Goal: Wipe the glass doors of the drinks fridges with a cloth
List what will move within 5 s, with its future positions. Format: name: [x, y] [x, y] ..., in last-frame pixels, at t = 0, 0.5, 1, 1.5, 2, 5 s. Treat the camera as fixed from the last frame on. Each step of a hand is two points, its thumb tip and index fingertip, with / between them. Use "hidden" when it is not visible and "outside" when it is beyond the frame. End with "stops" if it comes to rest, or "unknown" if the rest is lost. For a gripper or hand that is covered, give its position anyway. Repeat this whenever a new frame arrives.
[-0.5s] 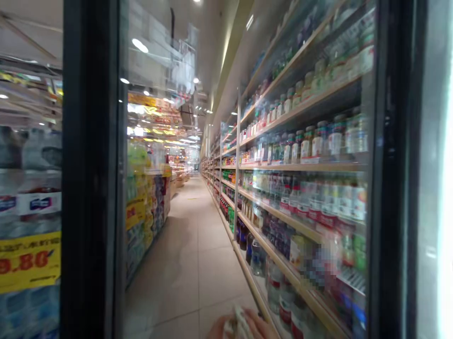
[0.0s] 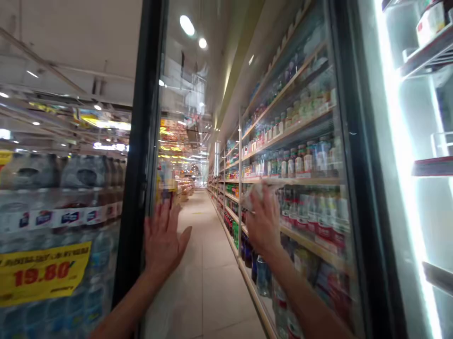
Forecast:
crumpled off-white cloth: [252, 197] [237, 220] [230, 230] [261, 203] [281, 214] [209, 267]
framed glass fridge door: [244, 169] [244, 169] [244, 169] [250, 185] [256, 195] [246, 202]
left hand: [185, 225]/[177, 204] [222, 220]/[220, 201] [230, 243]/[232, 235] [155, 225]/[146, 222] [160, 244]/[146, 222] outside
right hand: [252, 212]/[250, 193] [248, 214]/[244, 204] [245, 241]/[237, 227] [264, 224]/[252, 206] [273, 242]/[269, 219] [204, 299]/[196, 273]

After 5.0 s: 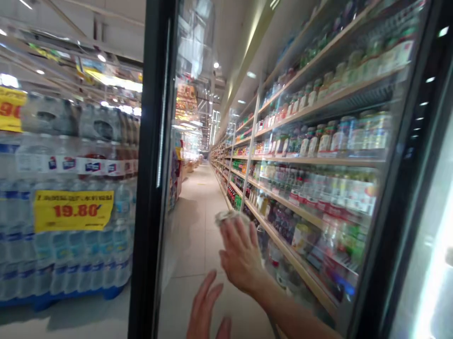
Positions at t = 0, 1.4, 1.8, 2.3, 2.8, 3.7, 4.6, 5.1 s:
crumpled off-white cloth: [231, 222] [318, 235] [365, 232] [294, 250] [257, 234] [186, 202] [263, 258] [249, 228]
left hand: [231, 313]/[231, 284] [271, 254]/[266, 229] [269, 254]/[267, 230] [282, 258]/[287, 241] unknown
right hand: [226, 247]/[220, 225] [316, 250]/[313, 230] [325, 243]/[339, 224] [308, 269]/[319, 241] [287, 264]/[295, 250] [278, 261]/[280, 242] [284, 264]/[288, 245] [236, 263]/[237, 237]

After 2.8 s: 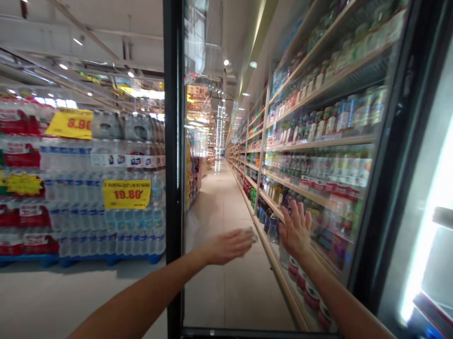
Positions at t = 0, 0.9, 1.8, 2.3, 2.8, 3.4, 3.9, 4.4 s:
crumpled off-white cloth: [250, 192] [199, 170] [257, 212] [245, 189] [326, 194] [269, 200] [265, 216] [258, 223]
right hand: [280, 221]/[282, 207] [271, 218]/[271, 201] [275, 220]/[276, 202] [236, 213]/[235, 194] [304, 206]/[318, 191] [279, 210]/[275, 194] [272, 230]/[268, 214] [266, 236]/[260, 222]

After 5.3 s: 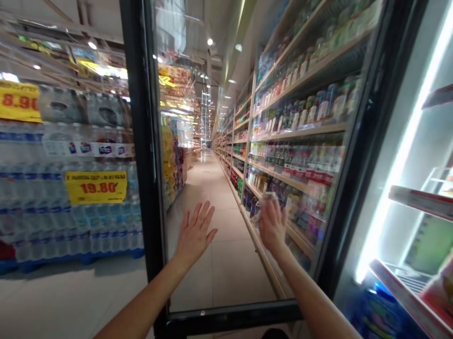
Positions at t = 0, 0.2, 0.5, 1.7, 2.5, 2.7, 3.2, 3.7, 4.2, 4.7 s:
crumpled off-white cloth: [269, 201] [310, 213] [247, 211] [176, 193] [335, 163] [279, 161] [256, 142] [231, 120] [208, 122] [232, 110]
left hand: [216, 226]/[214, 207] [211, 230]/[210, 212] [201, 231]/[199, 211] [171, 206]/[165, 183] [211, 181]/[202, 159] [217, 165]/[205, 141] [212, 159]/[201, 135] [199, 148]/[190, 125] [202, 151]/[194, 126] [237, 129]/[235, 108]
right hand: [264, 219]/[264, 205] [292, 218]/[306, 206] [245, 223]/[240, 208] [183, 200]/[171, 190] [307, 170]/[319, 154] [285, 178]/[284, 159] [263, 158]/[256, 142] [243, 132]/[233, 115] [222, 136]/[211, 118] [258, 153]/[266, 130]

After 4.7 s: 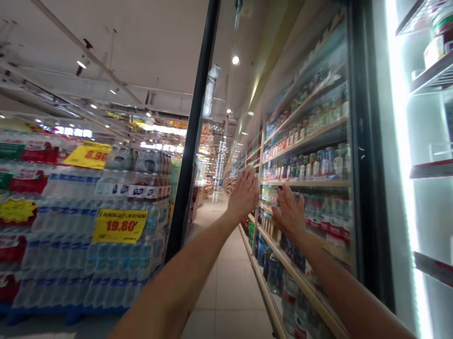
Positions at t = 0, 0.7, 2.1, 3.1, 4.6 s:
crumpled off-white cloth: [248, 173] [218, 151] [252, 191] [260, 226] [248, 197]
left hand: [252, 188]/[251, 172] [229, 175]/[230, 157] [249, 207]/[257, 193] [253, 231]/[269, 225] [246, 210]/[248, 190]
right hand: [271, 207]/[276, 188] [281, 210]/[288, 193] [297, 216]/[301, 199] [298, 220]/[301, 203] [253, 219]/[250, 200]

